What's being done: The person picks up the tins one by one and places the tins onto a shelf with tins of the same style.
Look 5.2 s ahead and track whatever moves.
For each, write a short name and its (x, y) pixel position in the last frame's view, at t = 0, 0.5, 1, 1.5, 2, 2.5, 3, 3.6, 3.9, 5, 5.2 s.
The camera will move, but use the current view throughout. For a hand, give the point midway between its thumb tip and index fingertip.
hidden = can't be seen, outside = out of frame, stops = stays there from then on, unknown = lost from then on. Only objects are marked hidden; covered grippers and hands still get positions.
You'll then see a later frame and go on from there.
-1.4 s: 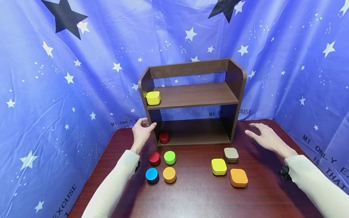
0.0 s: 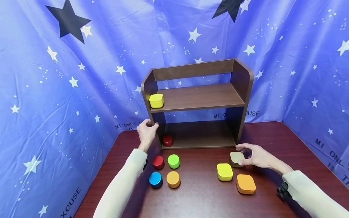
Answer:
grey-brown square tin: (237, 159) (237, 159) (237, 159) (235, 156) (227, 152) (217, 146) (204, 136) (195, 123) (192, 117) (179, 102) (177, 101)
right hand: (240, 156) (241, 161) (240, 160) (238, 158) (231, 154) (220, 147) (208, 138) (197, 124) (194, 117) (182, 101) (180, 100)

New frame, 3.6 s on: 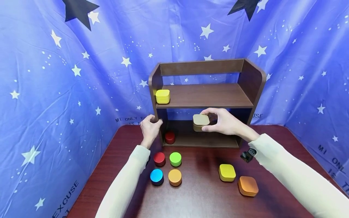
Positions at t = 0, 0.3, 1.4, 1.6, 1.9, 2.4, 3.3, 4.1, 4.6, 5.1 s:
grey-brown square tin: (201, 122) (199, 115) (185, 99) (184, 98) stops
right hand: (204, 123) (202, 115) (189, 98) (187, 98) (186, 97) (185, 97) (198, 98) (214, 111) (223, 125) (227, 139)

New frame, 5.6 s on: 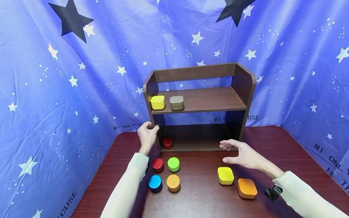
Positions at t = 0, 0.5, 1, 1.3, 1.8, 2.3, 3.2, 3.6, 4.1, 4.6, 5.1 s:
yellow square tin: (225, 176) (225, 176) (225, 176) (225, 176) (226, 175) (226, 176) (225, 174) (224, 172) (222, 168) (220, 163) (218, 159)
right hand: (224, 152) (225, 162) (227, 169) (228, 172) (228, 175) (227, 177) (227, 177) (226, 174) (223, 169) (222, 165) (220, 160)

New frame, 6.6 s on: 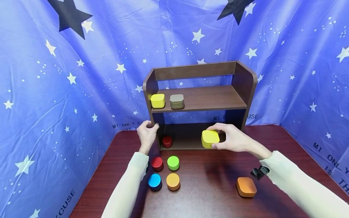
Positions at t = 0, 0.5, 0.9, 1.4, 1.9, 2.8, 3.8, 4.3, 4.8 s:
yellow square tin: (210, 139) (208, 130) (208, 120) (205, 113) (201, 107) (198, 101) stops
right hand: (212, 140) (210, 130) (210, 121) (206, 113) (204, 106) (200, 100) (200, 99) (201, 99) (207, 99)

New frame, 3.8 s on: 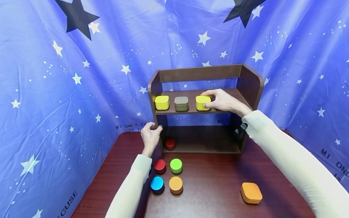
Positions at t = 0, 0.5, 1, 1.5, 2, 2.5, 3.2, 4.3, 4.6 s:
right hand: (205, 101) (205, 102) (212, 102) (220, 105) (227, 111) (233, 119) (242, 134) (250, 160) (249, 168)

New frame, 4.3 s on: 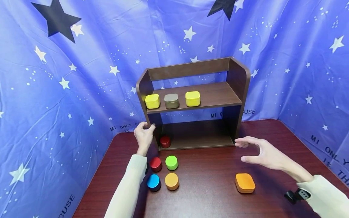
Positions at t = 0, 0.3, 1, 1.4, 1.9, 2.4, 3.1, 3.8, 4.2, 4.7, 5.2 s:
orange square tin: (245, 183) (245, 183) (245, 183) (245, 183) (244, 183) (245, 183) (245, 183) (245, 182) (245, 177) (241, 166) (236, 156)
right hand: (241, 152) (241, 159) (244, 170) (245, 175) (245, 180) (246, 183) (246, 184) (245, 183) (244, 178) (241, 167) (236, 158)

